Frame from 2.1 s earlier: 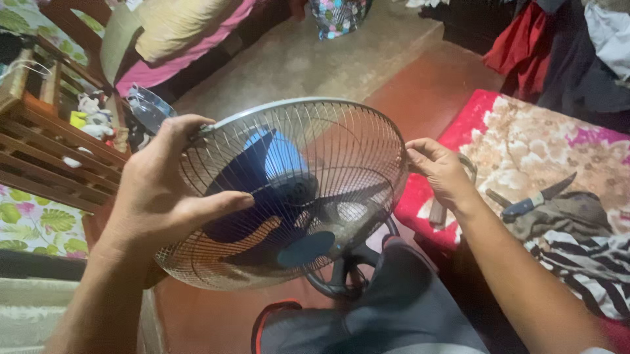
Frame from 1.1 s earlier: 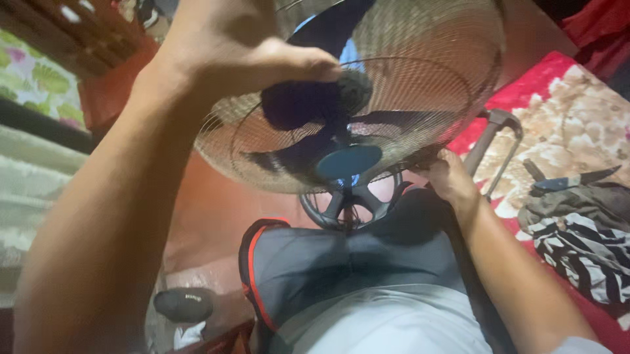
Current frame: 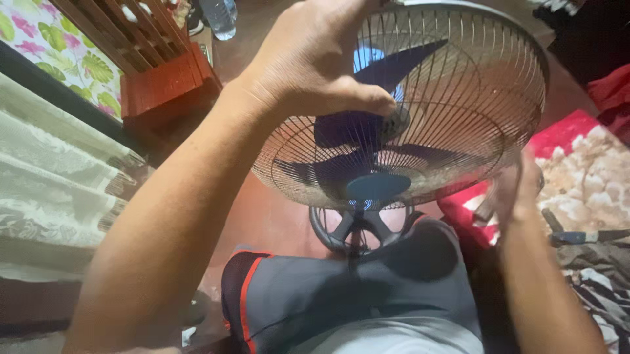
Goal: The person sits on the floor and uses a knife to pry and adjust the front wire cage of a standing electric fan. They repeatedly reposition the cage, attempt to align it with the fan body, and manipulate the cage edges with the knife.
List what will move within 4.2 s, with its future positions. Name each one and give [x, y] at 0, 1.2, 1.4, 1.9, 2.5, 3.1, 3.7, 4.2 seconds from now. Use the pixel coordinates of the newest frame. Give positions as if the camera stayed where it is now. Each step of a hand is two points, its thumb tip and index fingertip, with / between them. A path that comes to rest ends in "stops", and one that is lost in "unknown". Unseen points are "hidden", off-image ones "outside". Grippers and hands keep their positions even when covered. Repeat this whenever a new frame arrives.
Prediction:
left hand: [383, 112]/outside [286, 188]/[307, 179] [285, 182]/[307, 166] [274, 181]/[301, 165] [250, 162]/[273, 156] [241, 122]/[239, 105] [239, 103]/[242, 95] [242, 102]/[240, 105]

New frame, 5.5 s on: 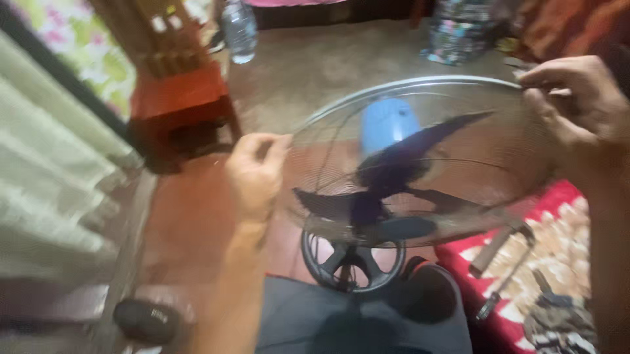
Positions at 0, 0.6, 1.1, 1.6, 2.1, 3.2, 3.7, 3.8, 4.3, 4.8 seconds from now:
standing electric fan with wire cage: [413, 165] [390, 169] [393, 167] [397, 167] [402, 166] [404, 166] [409, 163] [409, 163] [409, 164] [422, 160]
left hand: [286, 138]/[282, 141] [299, 138]/[299, 126] [305, 130]/[308, 123] [308, 131]/[311, 120] [341, 105]/[340, 101] [356, 118]/[347, 97] [369, 144]/[357, 88] [366, 141]/[357, 88] [371, 165]/[355, 88] [370, 170]/[349, 87]
right hand: [525, 99]/[527, 87] [434, 77]/[436, 73] [427, 87]/[433, 79] [419, 97]/[423, 80] [410, 98]/[420, 78] [409, 86]/[426, 83] [393, 145]/[415, 73] [393, 142]/[414, 74] [394, 138]/[413, 75] [592, 184]/[577, 168]

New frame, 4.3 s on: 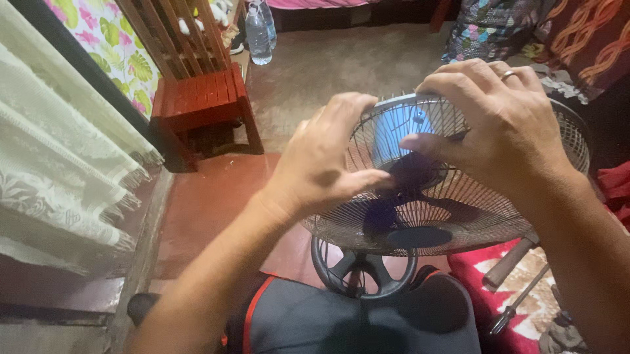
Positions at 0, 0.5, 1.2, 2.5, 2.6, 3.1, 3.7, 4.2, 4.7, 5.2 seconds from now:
standing electric fan with wire cage: [425, 177] [440, 174] [433, 174] [433, 176] [434, 176] [434, 174] [429, 170] [425, 164] stops
left hand: [386, 176]/[372, 99] [385, 181]/[367, 98] [382, 176]/[362, 102] [344, 188]/[316, 134] [347, 189]/[318, 132] [334, 187]/[303, 135] [307, 201]/[284, 165] [304, 200]/[285, 165] stops
right hand: [411, 149]/[432, 86] [620, 201]/[603, 183] [487, 206]/[457, 200] [558, 226]/[515, 206] [524, 225]/[483, 208] [531, 218]/[486, 207] [586, 222]/[534, 204] [560, 215]/[547, 214] [568, 223]/[556, 216] [545, 238]/[547, 217]

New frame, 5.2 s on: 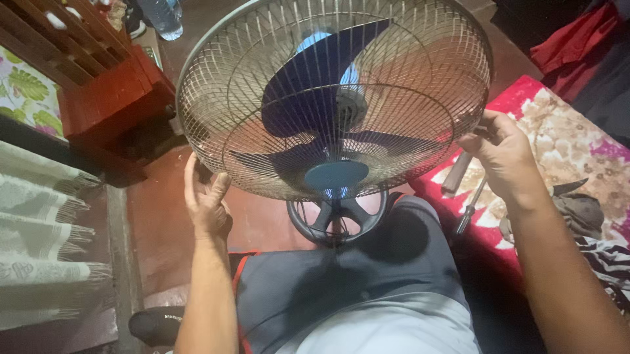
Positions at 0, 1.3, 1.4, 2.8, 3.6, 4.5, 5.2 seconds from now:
standing electric fan with wire cage: [335, 101] [340, 106] [341, 107] [336, 101] [346, 106] stops
left hand: [228, 175]/[201, 148] [238, 188]/[222, 167] [239, 188]/[223, 169] [236, 185]/[221, 160] [248, 192]/[228, 167] [246, 188]/[228, 165] [236, 193]/[236, 175]
right hand: [466, 135]/[468, 114] [472, 120]/[481, 92] [472, 120]/[482, 91] [451, 159]/[441, 140] [458, 155]/[443, 138] [465, 157]/[449, 147] [460, 155]/[451, 152]

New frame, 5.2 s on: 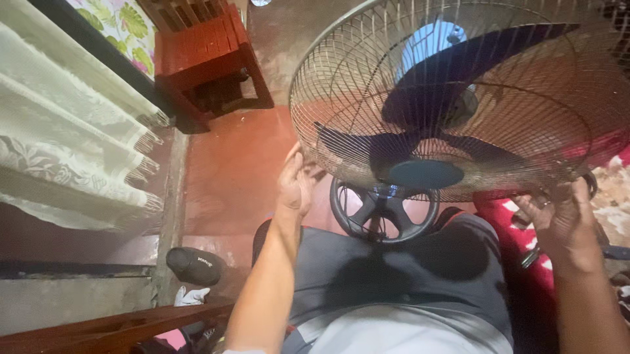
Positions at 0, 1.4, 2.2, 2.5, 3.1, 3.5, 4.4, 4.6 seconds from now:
standing electric fan with wire cage: [448, 100] [429, 108] [431, 113] [393, 99] [404, 106] [440, 89] [417, 107] [416, 92]
knife with dark blue handle: [616, 253] [616, 253] [616, 253] [616, 253] outside outside outside outside
left hand: [305, 159]/[308, 142] [329, 174]/[333, 173] [325, 175]/[334, 170] [323, 169]/[332, 164] [325, 174]/[333, 170] [414, 220]/[423, 221] outside outside
right hand: [565, 182]/[549, 176] [486, 204]/[473, 192] [457, 191]/[444, 188] [502, 207]/[499, 196] [602, 256]/[616, 257] outside outside outside

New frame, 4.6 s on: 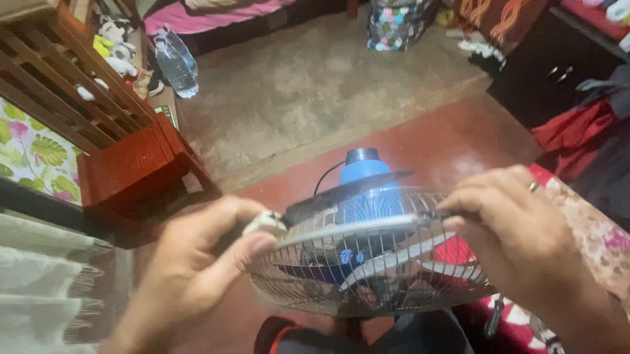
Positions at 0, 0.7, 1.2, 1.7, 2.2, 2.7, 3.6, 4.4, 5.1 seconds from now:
knife with dark blue handle: [310, 205] [319, 173] [313, 185] [330, 206] [335, 212] [348, 210] [356, 204] [352, 199] [353, 224]
left hand: [266, 244]/[272, 229] [313, 251]/[301, 226] [309, 255]/[298, 234] [295, 259]/[301, 227] [306, 260]/[312, 229] [308, 260]/[314, 230] [306, 248]/[321, 232] [304, 242]/[320, 232] [312, 254]/[324, 263]
right hand: [453, 220]/[455, 202] [432, 264]/[443, 199] [426, 265]/[435, 211] [425, 246]/[428, 212] [429, 238]/[425, 221] stops

